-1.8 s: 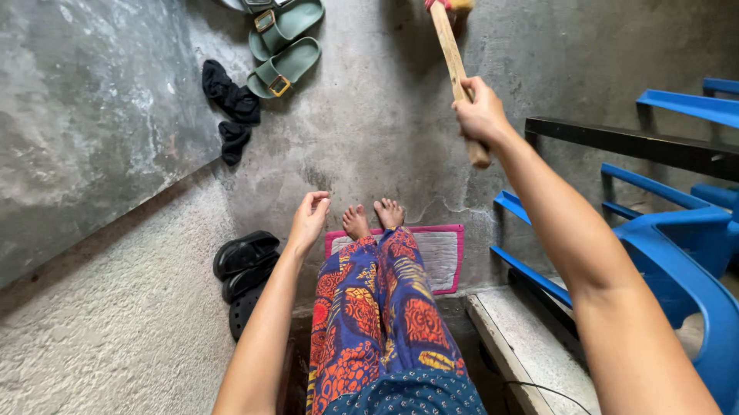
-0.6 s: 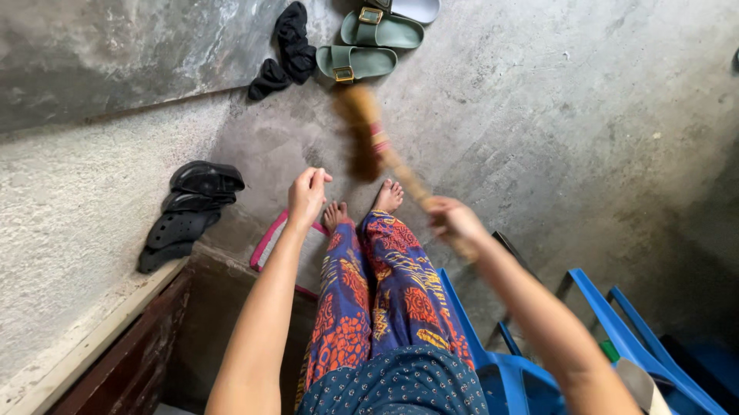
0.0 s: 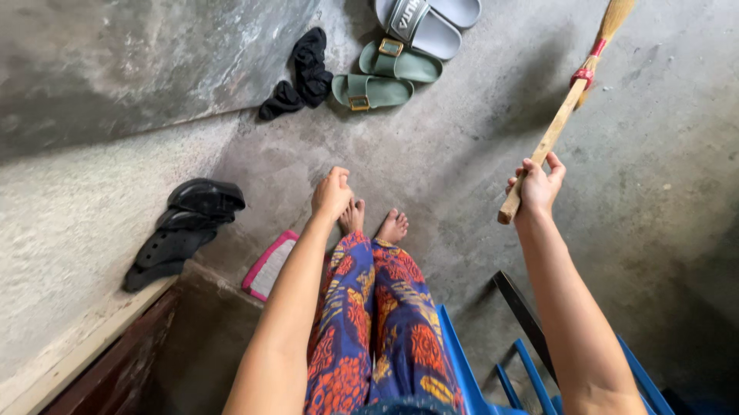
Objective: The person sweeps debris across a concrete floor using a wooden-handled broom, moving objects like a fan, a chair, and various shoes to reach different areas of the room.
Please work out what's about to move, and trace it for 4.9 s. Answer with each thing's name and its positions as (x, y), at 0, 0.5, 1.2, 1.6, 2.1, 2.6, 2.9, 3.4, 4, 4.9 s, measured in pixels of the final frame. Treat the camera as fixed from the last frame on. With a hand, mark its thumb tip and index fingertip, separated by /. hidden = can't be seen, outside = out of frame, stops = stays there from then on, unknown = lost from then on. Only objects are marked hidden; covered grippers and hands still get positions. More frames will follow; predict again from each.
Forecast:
wooden-handled straw broom: (574, 95) (503, 77) (502, 81) (512, 94) (420, 87) (305, 75) (307, 77) (358, 64) (563, 37) (541, 6)
green sandal with gold buckle: (372, 92) (374, 92) (400, 100) (369, 132) (251, 182) (222, 166) stops
green sandal with gold buckle: (400, 62) (400, 62) (402, 64) (376, 98) (251, 148) (229, 138) stops
left hand: (345, 176)/(346, 175) (355, 102)/(347, 95) (393, 78)/(379, 67) (374, 121)/(366, 115) (257, 163)/(249, 162) (239, 156)/(231, 154) (238, 159)/(231, 156) (247, 170)/(218, 155) (361, 96)/(352, 76) (406, 21)/outside
right hand: (527, 164)/(544, 156) (448, 153)/(473, 140) (449, 162)/(475, 148) (466, 196)/(494, 181) (414, 224)/(437, 196) (273, 147)/(298, 113) (269, 149)/(292, 119) (338, 160)/(373, 139) (489, 123)/(522, 108) (475, 93)/(507, 88)

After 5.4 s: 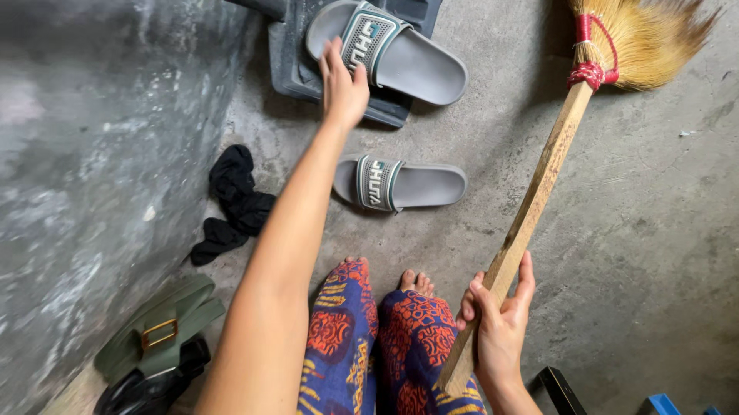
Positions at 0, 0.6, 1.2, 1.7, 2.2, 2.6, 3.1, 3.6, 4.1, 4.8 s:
wooden-handled straw broom: (569, 115) (570, 120) (571, 124) (567, 123) (594, 164) (494, 382) outside outside outside outside
gray slide with lettered strap: (398, 183) (398, 183) (419, 196) (440, 168) (412, 228) outside outside outside outside outside
gray slide with lettered strap: (387, 52) (451, 129) (428, 122) (425, 117) (411, 160) (288, 323) outside outside outside outside
left hand: (360, 70)/(335, 43) (413, 138)/(402, 133) (403, 195)/(374, 179) (402, 174)/(365, 141) (399, 198)/(386, 192) (290, 365)/(274, 351) outside outside outside outside
right hand: (475, 286)/(527, 254) (480, 284)/(534, 251) (480, 288)/(533, 254) (481, 289)/(535, 256) (518, 374)/(569, 329) outside outside outside outside outside

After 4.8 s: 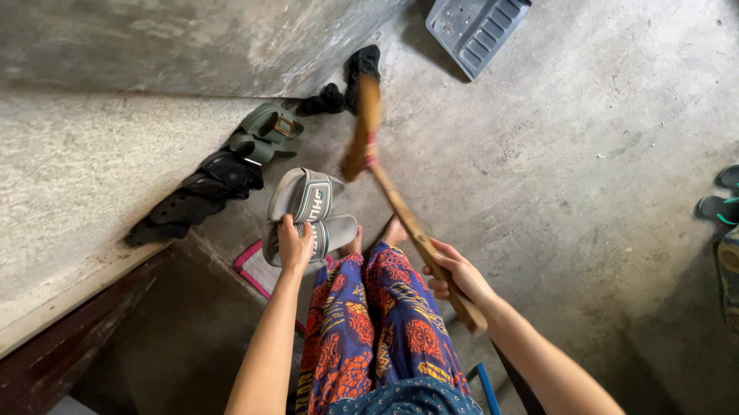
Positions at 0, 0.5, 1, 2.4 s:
wooden-handled straw broom: (381, 179) (393, 134) (355, 165) (381, 158)
gray slide with lettered strap: (313, 239) (314, 247) (312, 241) (317, 152)
gray slide with lettered strap: (305, 195) (303, 205) (302, 200) (323, 113)
black sock: (363, 67) (373, 57) (390, 52) (390, 52)
black sock: (322, 101) (340, 72) (363, 57) (363, 57)
left hand: (308, 222)/(291, 215) (310, 231)/(293, 226) (307, 225)/(291, 220) (320, 135)/(306, 128)
right hand: (437, 252)/(428, 237) (434, 173)/(428, 164) (409, 222)/(403, 207) (439, 236)/(430, 222)

